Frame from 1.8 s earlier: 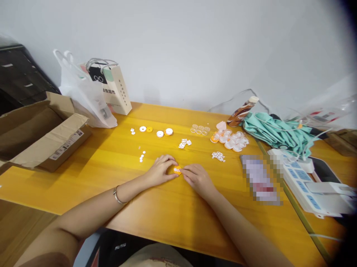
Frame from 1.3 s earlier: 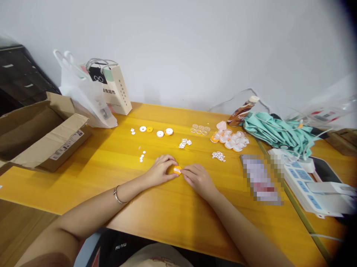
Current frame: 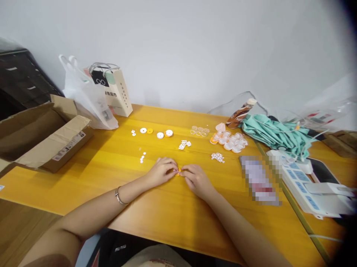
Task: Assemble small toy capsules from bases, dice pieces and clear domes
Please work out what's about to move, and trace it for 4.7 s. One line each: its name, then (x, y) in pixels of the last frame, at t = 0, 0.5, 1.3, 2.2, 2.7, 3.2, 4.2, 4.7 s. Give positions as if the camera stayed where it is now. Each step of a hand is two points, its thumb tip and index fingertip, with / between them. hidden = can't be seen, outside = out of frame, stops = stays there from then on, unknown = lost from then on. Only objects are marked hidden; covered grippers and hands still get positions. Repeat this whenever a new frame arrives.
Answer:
orange round base: (179, 171) (181, 170) (183, 169) (191, 157) (188, 160) (186, 163) (180, 164) (178, 165)
white round capsule platform: (169, 132) (169, 132) (170, 133) (179, 149) (183, 155) (183, 159) (177, 161) (177, 162)
left hand: (178, 172)/(180, 172) (178, 169)/(180, 169) (171, 136)/(173, 129) (173, 155)/(185, 137) (176, 164)/(190, 148) (176, 167)/(192, 153) (175, 166)/(184, 159) (179, 168)/(183, 162)
right hand: (186, 174)/(179, 175) (179, 176)/(181, 167) (183, 175)/(185, 165) (191, 168)/(193, 151) (186, 171)/(189, 155) (184, 170)/(187, 158) (178, 169)/(181, 160) (180, 168)/(180, 159)

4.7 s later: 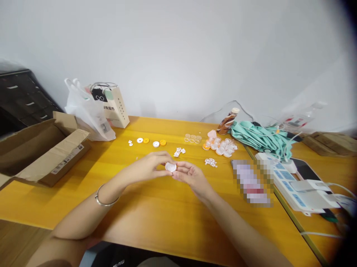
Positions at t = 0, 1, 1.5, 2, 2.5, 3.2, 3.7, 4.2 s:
white round capsule platform: (171, 167) (173, 175) (175, 178) (176, 181) stops
small white dice: hidden hidden (205, 160) (190, 161) (175, 172) (185, 165) stops
left hand: (172, 173)/(176, 168) (174, 180)/(179, 172) (176, 184)/(181, 174) (178, 180)/(180, 167) (174, 169)/(174, 169) (178, 156)/(177, 156) (178, 156)/(176, 157) (175, 154)/(173, 155)
right hand: (174, 173)/(174, 165) (209, 163)/(204, 162) (205, 164)/(203, 165) (193, 165)/(192, 165) (177, 176)/(176, 173) (186, 166)/(188, 165) stops

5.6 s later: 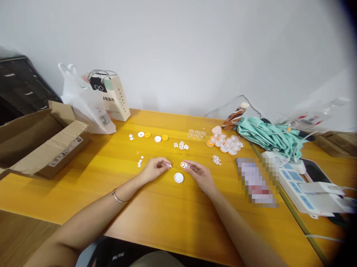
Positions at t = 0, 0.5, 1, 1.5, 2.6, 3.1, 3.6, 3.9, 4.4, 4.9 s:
small white dice: (184, 165) (182, 166) (178, 172) (178, 173) (181, 172) (177, 171) (181, 167) (183, 166) (182, 167) (180, 168)
small white dice: (168, 165) (172, 164) (174, 170) (174, 171) (177, 173) (175, 171) hidden hidden hidden hidden
small white die: (176, 145) (176, 145) (176, 145) (176, 145) (176, 145) (176, 145) (176, 145) (177, 145) (176, 159) (178, 168)
left hand: (171, 167)/(172, 164) (172, 167)/(174, 162) (175, 173)/(179, 168) (174, 173)/(179, 169) (176, 178)/(180, 171) (174, 169)/(175, 171) (175, 157)/(175, 158) (178, 144)/(179, 143) (173, 158)/(174, 158) (177, 175)/(181, 170)
right hand: (186, 169)/(184, 161) (184, 169)/(184, 160) (179, 178)/(180, 170) (180, 177)/(181, 169) (179, 174)/(185, 170) (181, 173)/(181, 169) (184, 170)/(184, 166) (186, 167)/(187, 165) (186, 168)/(186, 165) (184, 170)/(185, 168)

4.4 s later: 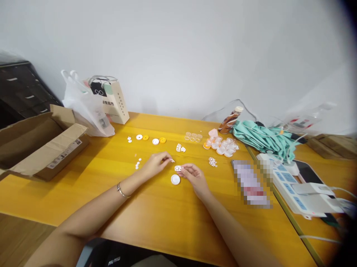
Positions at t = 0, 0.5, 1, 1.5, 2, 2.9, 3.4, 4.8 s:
small white die: (172, 160) (174, 169) hidden hidden hidden hidden hidden hidden
left hand: (170, 160)/(171, 160) (173, 176)/(177, 172) (171, 174)/(179, 170) (173, 177)/(179, 171) (174, 179)/(181, 172) (175, 175)/(178, 170) stops
right hand: (182, 169)/(182, 167) (180, 172)/(181, 170) (179, 173)/(181, 169) (178, 174)/(180, 169) (177, 175)/(182, 168) (174, 183)/(175, 175) (174, 180)/(175, 173) (175, 178)/(174, 172)

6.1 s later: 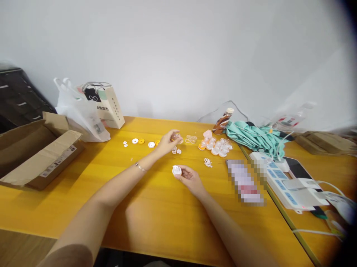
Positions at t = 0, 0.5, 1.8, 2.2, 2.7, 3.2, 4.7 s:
white round capsule platform: (177, 172) (171, 175) (172, 178) (172, 178) (169, 182) (172, 179) (169, 183)
small white dice: (176, 169) (170, 172) (171, 175) (171, 175) (169, 176) hidden (169, 175)
clear plastic dome: (176, 137) (163, 166) (168, 173) stops
left hand: (180, 139)/(179, 133) (160, 167)/(159, 161) (165, 177)/(167, 170) (166, 175)/(167, 170) (165, 174)/(166, 171) (168, 177)/(164, 174) (167, 175)/(169, 170)
right hand: (175, 176)/(175, 167) (169, 179)/(171, 171) (169, 183)/(173, 175) (169, 182)/(174, 176) (171, 181)/(172, 180) (169, 183)/(172, 176) (171, 180)/(173, 180)

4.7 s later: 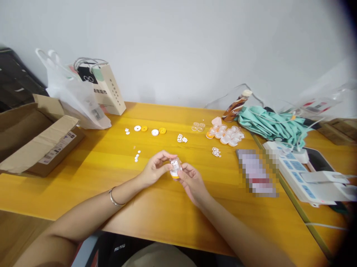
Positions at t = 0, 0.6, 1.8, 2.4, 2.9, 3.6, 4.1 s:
left hand: (173, 165)/(175, 159) (173, 165)/(172, 159) (175, 167)/(176, 157) (175, 166)/(172, 160) (168, 155)/(173, 156) (174, 164)/(174, 159) (171, 159)/(179, 151)
right hand: (178, 170)/(179, 170) (176, 172)/(177, 169) (176, 173)/(181, 169) (174, 173)/(177, 170) (183, 165)/(178, 167) (178, 171)/(180, 168) (179, 168)/(177, 166)

